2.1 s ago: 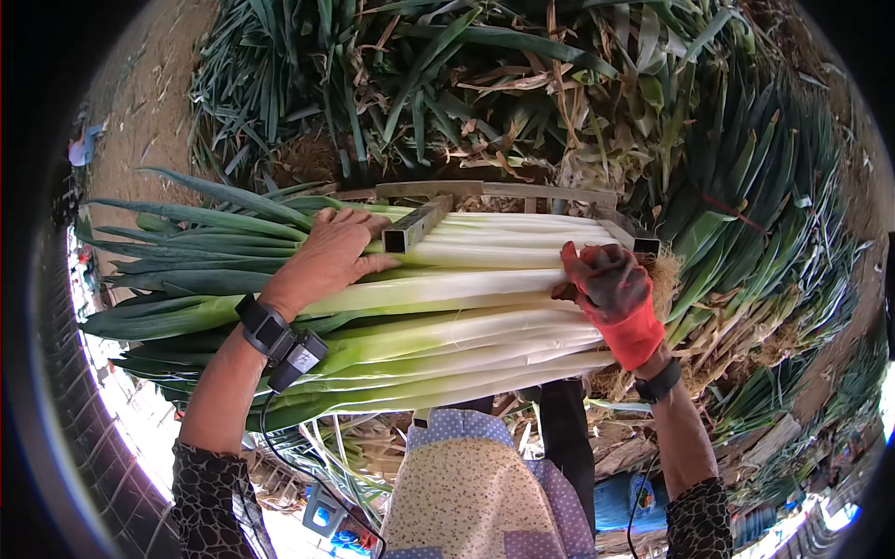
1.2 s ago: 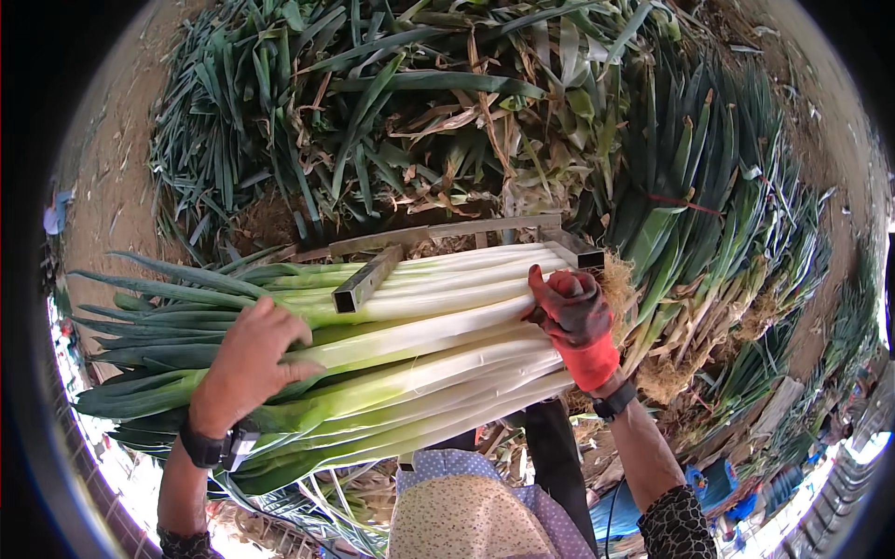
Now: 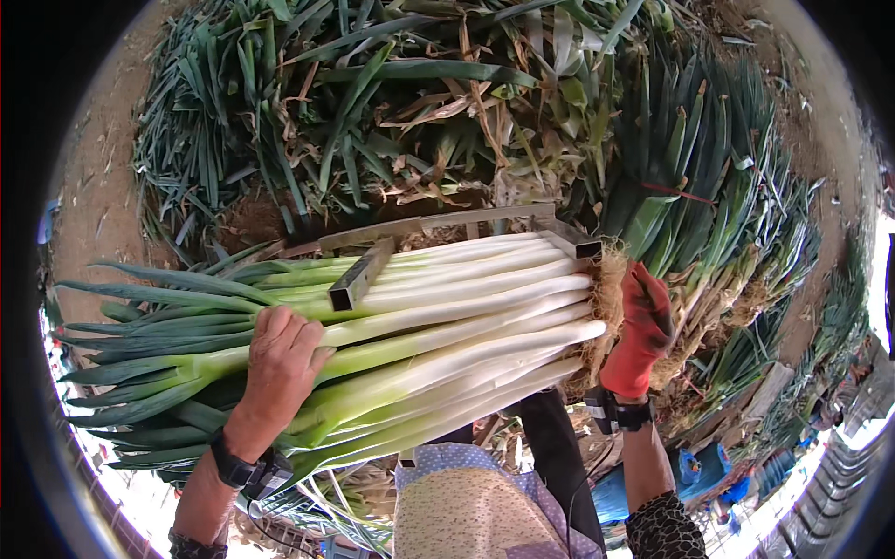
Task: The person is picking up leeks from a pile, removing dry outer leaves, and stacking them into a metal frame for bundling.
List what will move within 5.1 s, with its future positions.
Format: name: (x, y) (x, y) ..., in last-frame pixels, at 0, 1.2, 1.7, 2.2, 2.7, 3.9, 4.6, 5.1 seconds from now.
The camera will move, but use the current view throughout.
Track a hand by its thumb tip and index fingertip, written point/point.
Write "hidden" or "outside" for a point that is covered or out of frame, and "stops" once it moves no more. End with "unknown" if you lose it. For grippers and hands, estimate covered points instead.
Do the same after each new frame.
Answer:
long peeled leek: (343, 333) (298, 347) (298, 345) (304, 332) (308, 334) (314, 328) (287, 339) (287, 339)
left hand: (326, 356)/(318, 336) (345, 346)/(333, 331) (344, 340)/(336, 330) (369, 347)/(332, 315) (344, 310)/(331, 305) (339, 302)/(328, 303) (380, 377)/(364, 368) (358, 389)/(360, 370)
right hand: (617, 288)/(628, 269) (547, 295)/(546, 280) (522, 284)/(518, 272) (538, 308)/(536, 289) (551, 298)/(540, 279) (545, 302)/(543, 271) (551, 322)/(547, 321) (527, 323)/(535, 316)

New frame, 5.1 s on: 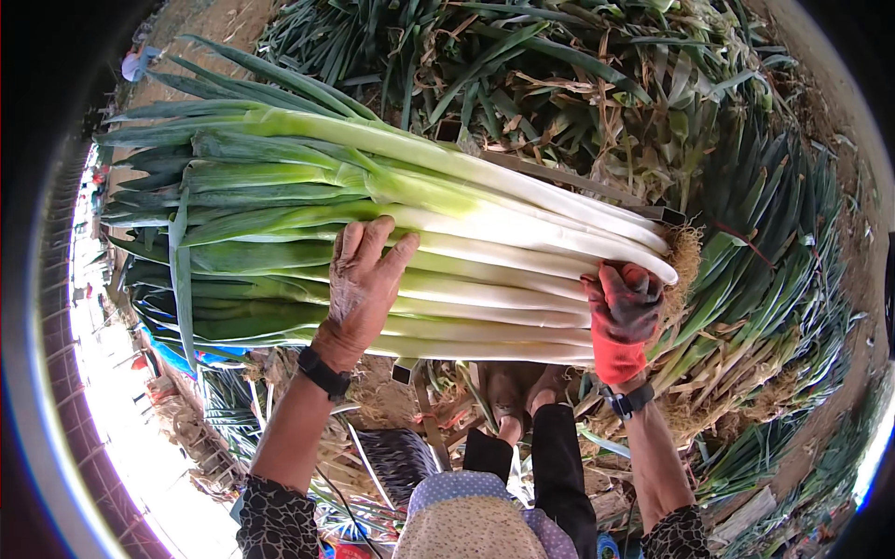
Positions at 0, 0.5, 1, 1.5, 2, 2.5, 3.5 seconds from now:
left hand: (392, 265)/(411, 235) (390, 282)/(392, 256) (419, 273)/(400, 243) (428, 275)/(407, 258) (428, 287)/(404, 263) (428, 281)/(402, 239) (469, 251)/(453, 212)
right hand: (589, 283)/(602, 270) (588, 277)/(606, 269) (600, 276)/(612, 262) (592, 279)/(606, 267) (577, 288)/(609, 266) (565, 313)/(610, 270) (563, 315)/(603, 271)

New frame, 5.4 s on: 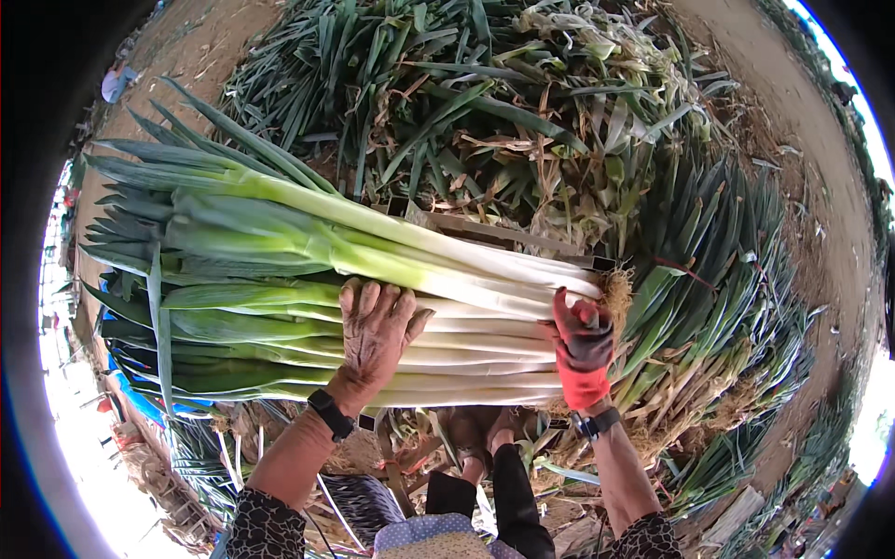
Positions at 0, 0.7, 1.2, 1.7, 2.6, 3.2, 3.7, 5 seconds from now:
long peeled leek: (366, 219) (366, 219) (366, 219) (366, 219) (371, 225) (365, 220) (381, 225) (292, 219)
left hand: (421, 313)/(406, 297) (397, 273)/(382, 250) (387, 263)/(371, 245) (388, 276)/(387, 249) (391, 283)/(395, 257) (388, 271)/(405, 235) (387, 263)/(403, 230) (364, 288)/(368, 261)
right hand: (550, 317)/(559, 285) (552, 310)/(554, 283) (549, 314)/(555, 288) (542, 314)/(551, 289) (548, 294)/(552, 274) (561, 273)/(563, 256) (577, 311)/(576, 296) (557, 311)/(560, 280)

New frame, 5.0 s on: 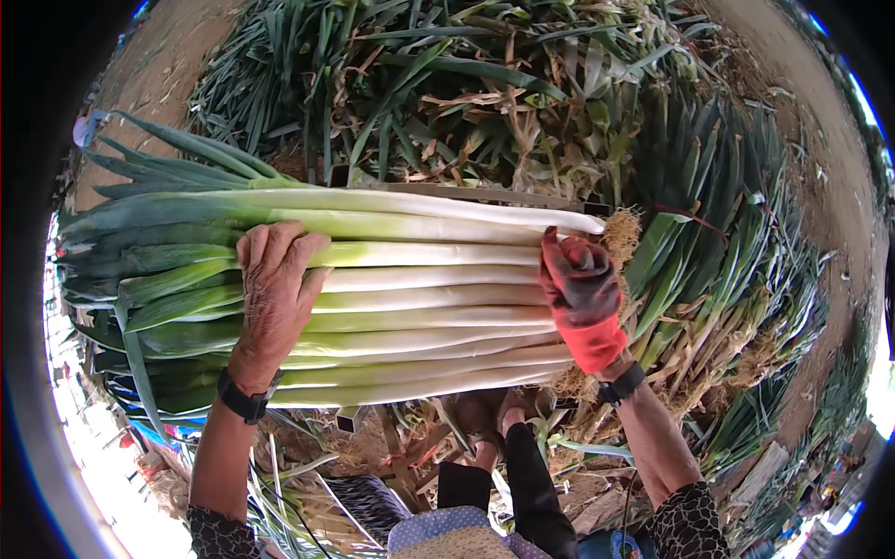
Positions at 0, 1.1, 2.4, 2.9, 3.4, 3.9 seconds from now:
bent green leek leaf: (136, 363) (136, 363) (136, 363) (136, 363) (136, 363) (123, 321)
left hand: (321, 276)/(318, 245) (346, 282)/(334, 253) (295, 252)/(278, 215) unknown
right hand: (548, 273)/(546, 236) (519, 257)/(524, 215) (532, 264)/(529, 227) (537, 312)/(548, 274) (536, 252)/(543, 214) (550, 232)/(539, 199)

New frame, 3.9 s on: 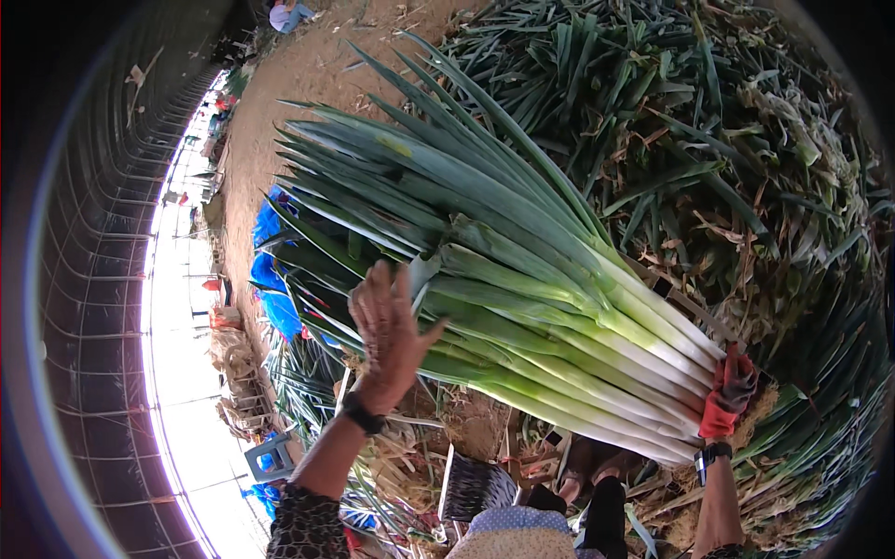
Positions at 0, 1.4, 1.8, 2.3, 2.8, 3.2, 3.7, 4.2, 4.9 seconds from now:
bent green leek leaf: (417, 279) hidden hidden (424, 250) (394, 290) (356, 389) hidden hidden hidden
left hand: (445, 322)/(407, 264) (409, 243)/(394, 204) (418, 263)/(407, 229) (439, 246)/(411, 251) (371, 202)/(372, 231) (462, 434)/(447, 406) (385, 286)/(346, 279) (523, 404)/(502, 377) (582, 376)/(587, 355)

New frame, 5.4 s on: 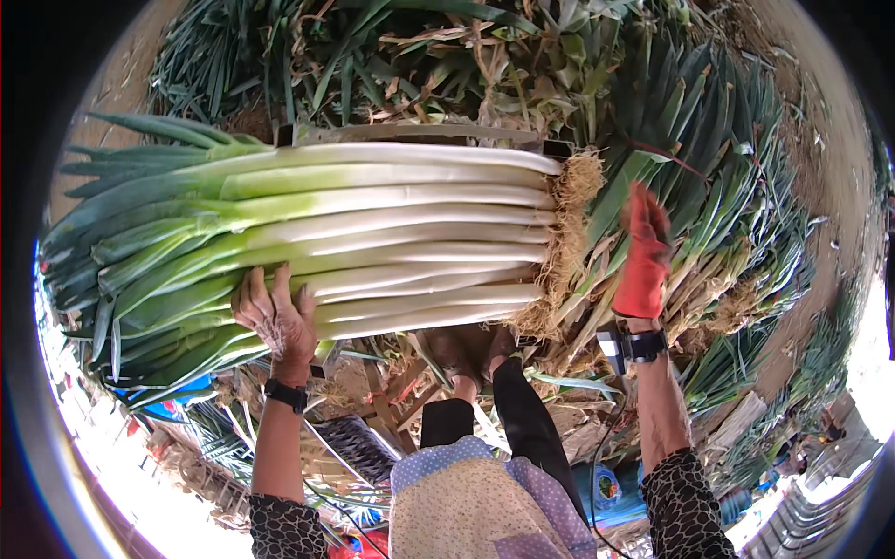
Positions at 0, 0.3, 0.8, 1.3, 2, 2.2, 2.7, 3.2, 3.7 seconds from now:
left hand: (305, 286)/(279, 262) (301, 285)/(279, 261) (296, 275)/(275, 250) (284, 305)/(272, 282) (293, 317)/(276, 295) (302, 325)/(285, 303) (315, 323)/(298, 300) (286, 352)/(277, 350) (442, 499)/(437, 497)
right hand: (630, 211)/(632, 189) (563, 265)/(555, 255) (551, 285)/(546, 274) (519, 348)/(520, 334) (457, 305)/(477, 279) (457, 311)/(479, 286) (468, 308)/(493, 279) (498, 278)/(519, 249) (518, 246)/(549, 210)

